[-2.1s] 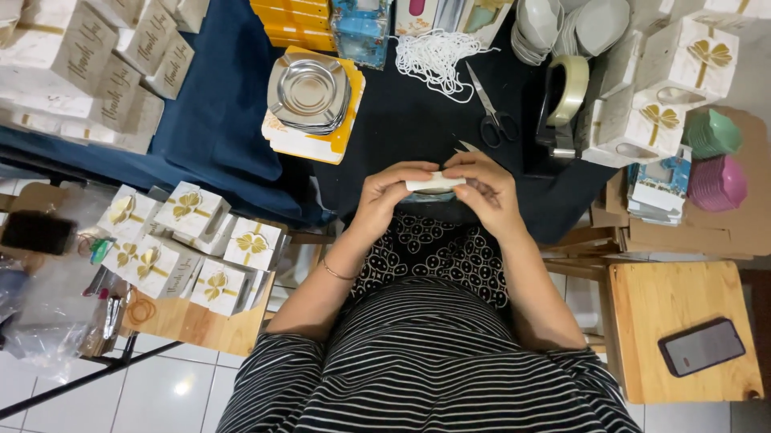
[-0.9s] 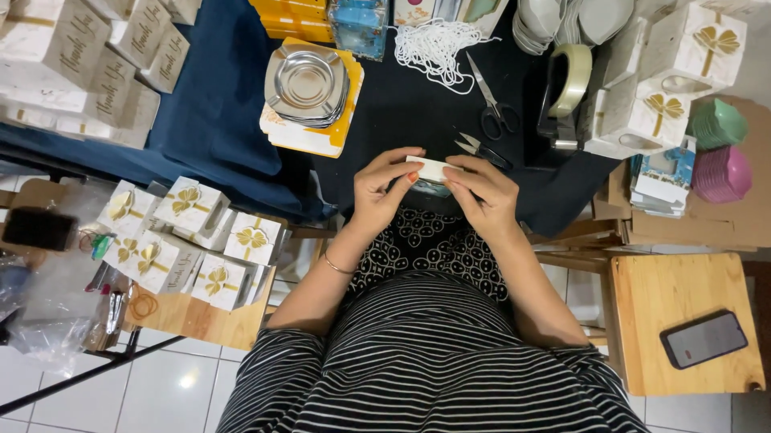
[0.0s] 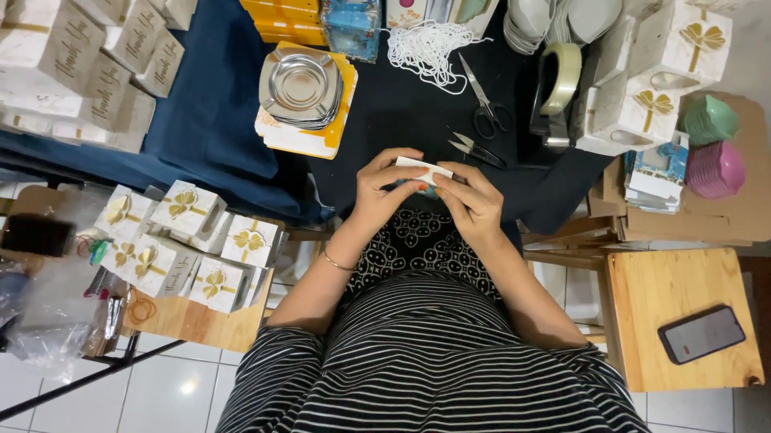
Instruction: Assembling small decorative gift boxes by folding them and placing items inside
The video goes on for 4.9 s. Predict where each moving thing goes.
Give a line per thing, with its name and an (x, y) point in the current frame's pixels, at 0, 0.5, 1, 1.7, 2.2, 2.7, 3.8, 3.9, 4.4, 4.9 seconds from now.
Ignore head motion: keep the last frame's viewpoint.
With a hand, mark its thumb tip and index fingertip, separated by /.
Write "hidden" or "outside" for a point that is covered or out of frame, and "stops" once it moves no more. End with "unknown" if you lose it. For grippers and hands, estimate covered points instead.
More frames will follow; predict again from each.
blue window gift box: (423, 176) (422, 179) (433, 160) (426, 170) (428, 163) (426, 150) (378, 56) stops
bundle of white string: (428, 49) (428, 49) (428, 49) (428, 49) (428, 49) (428, 49) (428, 49) (428, 49) (439, 29) (423, 32)
left hand: (425, 181)/(425, 169) (414, 182)/(418, 175) (390, 167)/(384, 134) (415, 196)/(398, 141) (415, 187)/(395, 136) (402, 168)/(393, 129) (382, 126)/(389, 115) (382, 125)/(388, 116) (378, 122)/(384, 115) (384, 114)/(383, 87)
right hand: (439, 186)/(433, 173) (438, 183)/(431, 178) (450, 187)/(433, 185) (447, 202)/(449, 184) (448, 195)/(463, 159) (435, 177)/(447, 149) (392, 73)/(403, 45) (396, 76)/(408, 39) (407, 62)/(395, 23) (423, 46)/(427, 30)

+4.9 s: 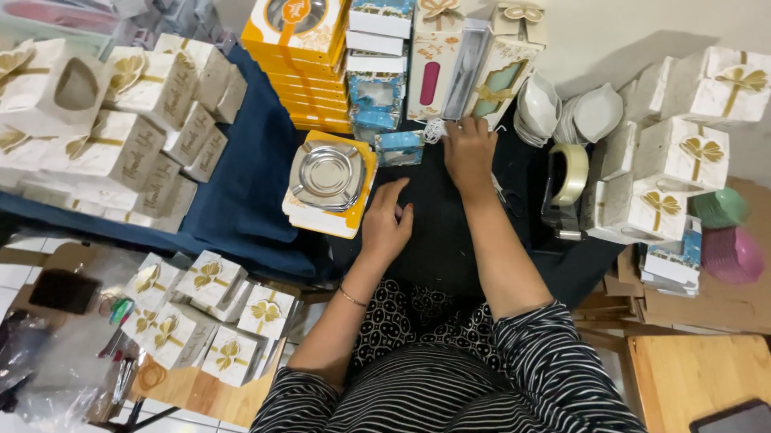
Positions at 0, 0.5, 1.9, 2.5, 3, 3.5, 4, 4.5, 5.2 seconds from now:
bundle of white string: (443, 129) (459, 130) (459, 136) stops
black-handled scissors: (498, 189) (498, 189) (510, 217) (510, 190) stops
small black thread snips: (501, 255) (501, 255) (501, 255) (483, 258) (491, 215) (497, 209) stops
bunch of flat blue box blanks: (673, 259) (673, 259) (673, 259) (673, 259) (673, 259) (673, 259) (673, 259) (674, 232) (681, 232)
left hand: (406, 205)/(407, 181) (414, 179)/(415, 155) (415, 182)/(421, 176) (416, 183)/(420, 176) (417, 184)/(422, 175) (418, 185)/(424, 176) (427, 186)/(435, 181) stops
right hand: (444, 139)/(447, 128) (445, 146)/(439, 144) (487, 250)/(483, 236) (481, 260)/(488, 254) (487, 217)/(491, 218) (538, 267)/(538, 259) (652, 251)/(718, 242) (645, 240)/(705, 223) (662, 242)/(712, 227)

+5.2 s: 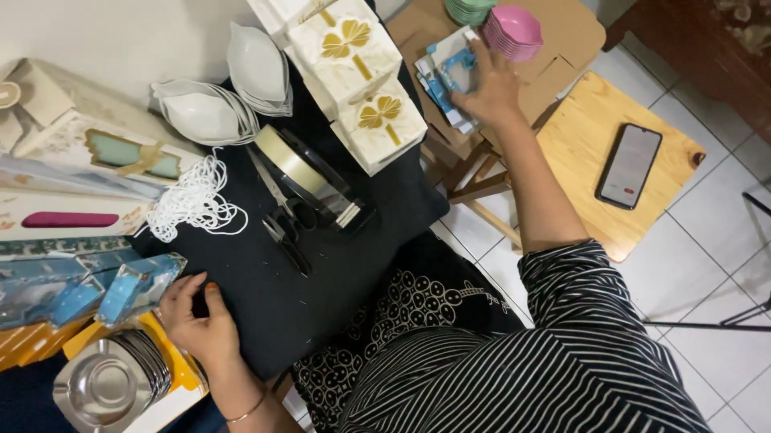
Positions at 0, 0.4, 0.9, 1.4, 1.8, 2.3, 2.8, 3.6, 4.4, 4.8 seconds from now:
bunch of flat blue box blanks: (455, 67) (452, 64) (470, 57) (364, 255) (182, 338) (200, 329) (191, 359) stops
blue window gift box: hidden hidden hidden hidden hidden (231, 295) (226, 304) (235, 399) outside outside
left hand: (206, 287)/(204, 275) (203, 290)/(201, 278) (198, 293)/(197, 280) (175, 316)/(173, 304) (189, 377)/(160, 354) (234, 320)/(199, 307) (221, 327)/(173, 325) outside/(170, 417) outside outside
right hand: (450, 95)/(472, 40) (444, 105)/(465, 40) (460, 93)/(487, 26) (395, 290)/(387, 177) (229, 349)/(196, 287) (261, 302)/(247, 265) (258, 307)/(239, 272) (294, 377)/(271, 366) (302, 421)/(260, 385) outside/(279, 410)

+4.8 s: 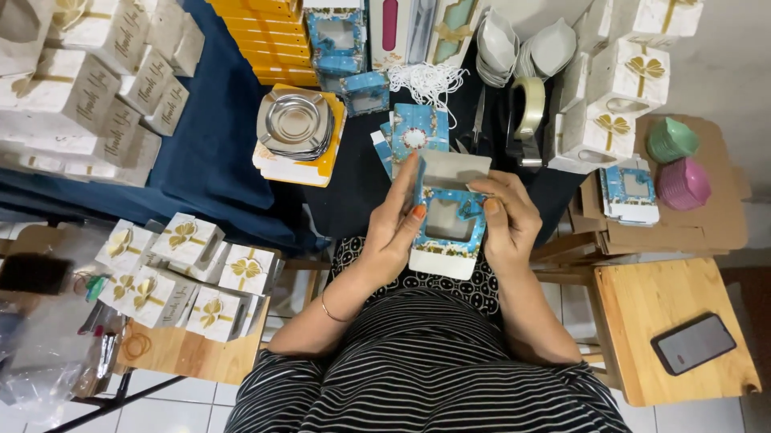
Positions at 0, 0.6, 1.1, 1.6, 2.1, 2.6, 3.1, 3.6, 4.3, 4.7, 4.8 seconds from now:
blue window gift box: (449, 219) (450, 235) (443, 233) (431, 230) (437, 232) (432, 225) (438, 212) (441, 211) (437, 204) stops
left hand: (419, 205)/(410, 150) (424, 215)/(440, 200) (418, 213)/(444, 209) (424, 214)/(430, 195) (431, 206)/(438, 182) (430, 190)/(425, 169) (454, 220)/(439, 176) (453, 224)/(443, 178) (451, 210)/(439, 168) (448, 217)/(430, 170) (450, 215)/(431, 169)
right hand: (497, 196)/(474, 180) (492, 206)/(475, 206) (480, 200)/(468, 195) (458, 210)/(455, 202) (456, 192)/(449, 189) (444, 185)/(438, 179) (453, 182)/(451, 173) (453, 185)/(455, 181) (463, 194)/(460, 183) (453, 209)/(456, 187) (452, 207)/(455, 187)

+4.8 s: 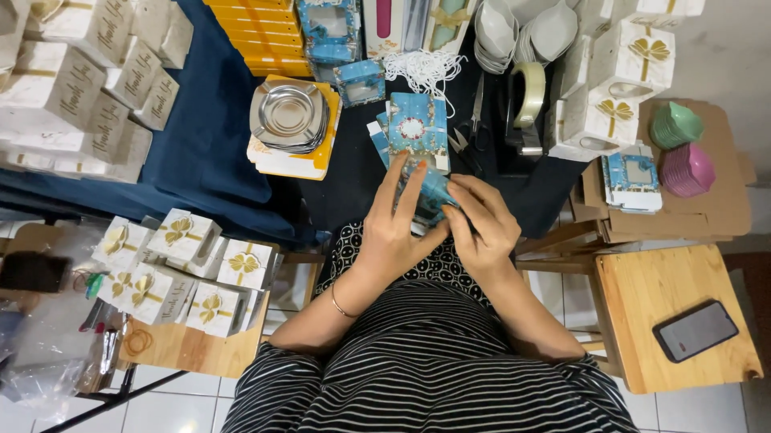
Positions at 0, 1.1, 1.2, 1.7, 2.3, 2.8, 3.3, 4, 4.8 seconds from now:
blue window gift box: (431, 196) (442, 227) (443, 229) (433, 232) (437, 240) (431, 245) (425, 239) (438, 180) (402, 161)
left hand: (448, 209)/(426, 163) (462, 244)/(459, 183) (460, 245)/(456, 186) (451, 236)/(446, 191) (421, 207)/(433, 174) (422, 208)/(432, 204) (413, 189)/(420, 196) (415, 190)/(411, 152) (387, 177)/(389, 162)
right hand: (449, 201)/(452, 181) (467, 224)/(456, 206) (449, 240)/(451, 210) (451, 221)/(447, 206) (472, 208)/(469, 191) (465, 205)/(456, 203) (450, 202)/(439, 185) (445, 204)/(448, 198) (438, 201)/(451, 157)

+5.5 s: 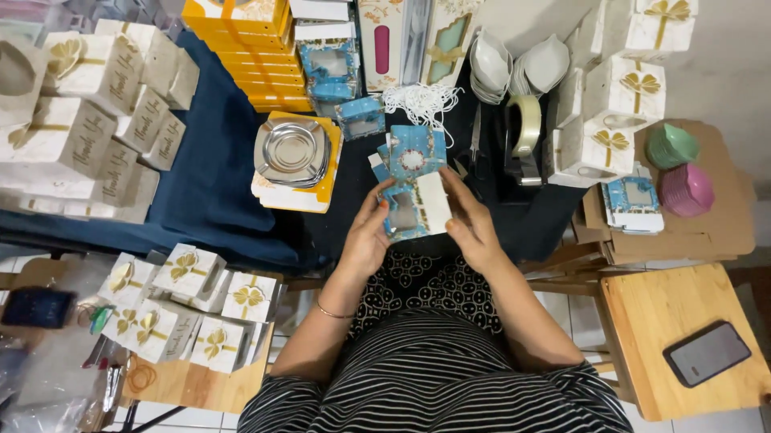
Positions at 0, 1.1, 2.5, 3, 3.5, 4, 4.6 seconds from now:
small black thread snips: (466, 177) hidden (474, 223) (472, 249) (498, 232) (467, 251) (468, 259)
blue window gift box: (416, 207) (394, 194) stops
white leaf-shaped dish: (490, 61) (441, 148) (409, 217) (403, 224) (437, 247) (442, 265) (448, 274)
left hand: (386, 201)/(390, 178) (397, 187)/(384, 155) (394, 215)/(400, 203) (403, 222)/(400, 200) (427, 241)/(394, 187) (446, 262)/(445, 237) (455, 279)/(456, 250)
right hand: (443, 216)/(442, 169) (462, 177)/(465, 166) (482, 238)/(473, 221) (477, 258)/(458, 234) (464, 244)/(467, 232) (470, 263)/(461, 233) (479, 270)/(464, 251)

